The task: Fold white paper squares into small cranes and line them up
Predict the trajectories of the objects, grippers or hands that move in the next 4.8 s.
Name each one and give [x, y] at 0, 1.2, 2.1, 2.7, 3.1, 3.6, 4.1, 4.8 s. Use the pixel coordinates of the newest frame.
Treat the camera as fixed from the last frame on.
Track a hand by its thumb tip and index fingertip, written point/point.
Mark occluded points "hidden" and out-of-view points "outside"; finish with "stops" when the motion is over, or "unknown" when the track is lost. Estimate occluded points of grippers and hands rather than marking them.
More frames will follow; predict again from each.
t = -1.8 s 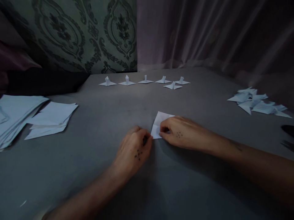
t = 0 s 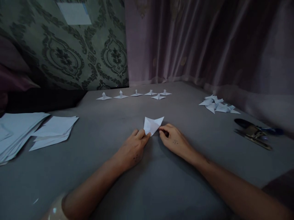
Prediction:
white paper being folded: [153, 125] [151, 126] [151, 126] [150, 126] [150, 126] [150, 126] [152, 127] [159, 131]
left hand: [143, 142]/[153, 135] [142, 144]/[154, 136] [146, 135]/[144, 131] [140, 136]/[145, 131] [139, 138]/[147, 137] [141, 138]/[147, 136] [147, 137]/[148, 139] [151, 135]/[150, 138]
right hand: [161, 131]/[157, 131] [163, 139]/[152, 135] [162, 140]/[152, 139] [157, 144]/[149, 138] [156, 145]/[147, 138] [150, 146]/[144, 139] [165, 138]/[157, 138] [160, 132]/[155, 128]

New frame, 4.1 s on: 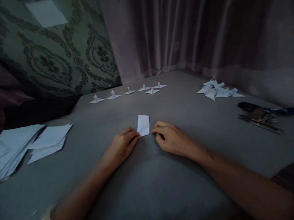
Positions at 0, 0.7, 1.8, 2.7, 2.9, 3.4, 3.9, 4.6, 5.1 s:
white paper being folded: [143, 125] [148, 130] [134, 127] [134, 127] [133, 126] [134, 124] stops
left hand: [139, 137]/[142, 138] [139, 135]/[139, 138] [131, 135]/[134, 138] [139, 140]/[140, 141] [141, 137]/[142, 141] [140, 132]/[140, 137] stops
right hand: [159, 135]/[150, 136] [148, 131]/[143, 127] [154, 125]/[147, 120] [152, 137]/[147, 139] [151, 135]/[148, 138] [149, 131]/[148, 135] [149, 131]/[150, 135] [157, 136]/[147, 136] [151, 141]/[146, 143]

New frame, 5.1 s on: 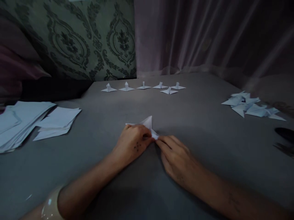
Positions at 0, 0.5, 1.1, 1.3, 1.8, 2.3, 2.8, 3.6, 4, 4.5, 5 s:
white paper being folded: [146, 125] [146, 129] [146, 129] [146, 129] [151, 129] [152, 130] [152, 131] [148, 130] [147, 129] [146, 130] [147, 127]
left hand: [152, 138]/[151, 139] [142, 140]/[138, 143] [145, 134]/[139, 141] [146, 135]/[141, 140] [145, 139]/[145, 141] [138, 145]/[145, 142] [145, 147]/[144, 147] [139, 144]/[141, 148] [138, 143]/[141, 147] [137, 142]/[137, 142] [142, 146]/[151, 147]
right hand: [163, 151]/[156, 151] [158, 153]/[153, 143] [155, 153]/[149, 139] [152, 153]/[148, 137] [155, 144]/[154, 136] [156, 144]/[152, 143] [154, 147]/[154, 150] [151, 139]/[152, 144] stops

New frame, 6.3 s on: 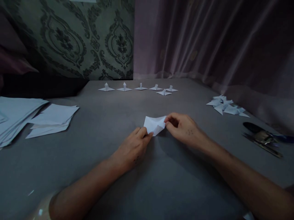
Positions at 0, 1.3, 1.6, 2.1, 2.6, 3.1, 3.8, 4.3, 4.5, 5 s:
left hand: [149, 140]/[155, 136] [155, 149]/[157, 137] [157, 150]/[156, 139] [145, 136]/[143, 138] [144, 137]/[147, 130] [142, 140]/[147, 137] [141, 135]/[146, 128] [142, 138]/[147, 135] [142, 138]/[146, 137] [142, 138]/[147, 138]
right hand: [167, 123]/[163, 123] [164, 141]/[153, 135] [163, 142]/[153, 136] [160, 144]/[154, 137] [160, 145]/[152, 139] [160, 145]/[150, 137] [156, 138]/[150, 137] [157, 143]/[148, 136] stops

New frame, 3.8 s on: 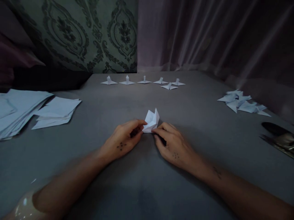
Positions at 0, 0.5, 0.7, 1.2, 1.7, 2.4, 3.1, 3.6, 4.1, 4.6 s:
white paper being folded: [151, 122] [151, 121] [151, 121] [150, 121] [148, 122] [146, 122] [144, 119] [149, 123] [148, 127] [145, 124]
left hand: [141, 132]/[147, 125] [142, 135]/[148, 132] [142, 135]/[147, 134] [142, 135]/[148, 135] [130, 131]/[135, 134] [127, 125]/[134, 128] [139, 132]/[144, 130] [143, 133]/[150, 128] [144, 137]/[148, 135] [149, 142]/[152, 140]
right hand: [158, 136]/[151, 134] [158, 141]/[149, 133] [158, 142]/[150, 133] [156, 143]/[150, 133] [150, 145]/[145, 133] [149, 133]/[140, 126] [158, 128]/[157, 124] [155, 125]/[157, 119] [166, 125]/[156, 123] [162, 143]/[155, 140]

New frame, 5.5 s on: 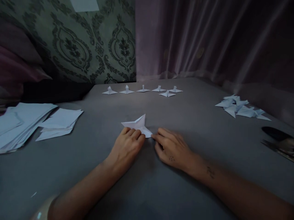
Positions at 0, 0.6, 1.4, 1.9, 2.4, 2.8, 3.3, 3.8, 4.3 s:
white paper being folded: [139, 126] [140, 123] [142, 121] [141, 121] [142, 120] [142, 121] stops
left hand: [143, 140]/[143, 142] [145, 133]/[143, 137] [147, 130]/[142, 132] [147, 130]/[142, 133] [147, 130]/[142, 133] [147, 129]/[143, 133] [138, 129]/[136, 131] stops
right hand: [158, 142]/[152, 141] [154, 135]/[151, 137] [160, 133]/[154, 133] [160, 141]/[151, 138] [158, 146]/[149, 142] [155, 146]/[149, 143] [152, 146]/[147, 136] [149, 147]/[145, 133] [148, 146]/[144, 132]

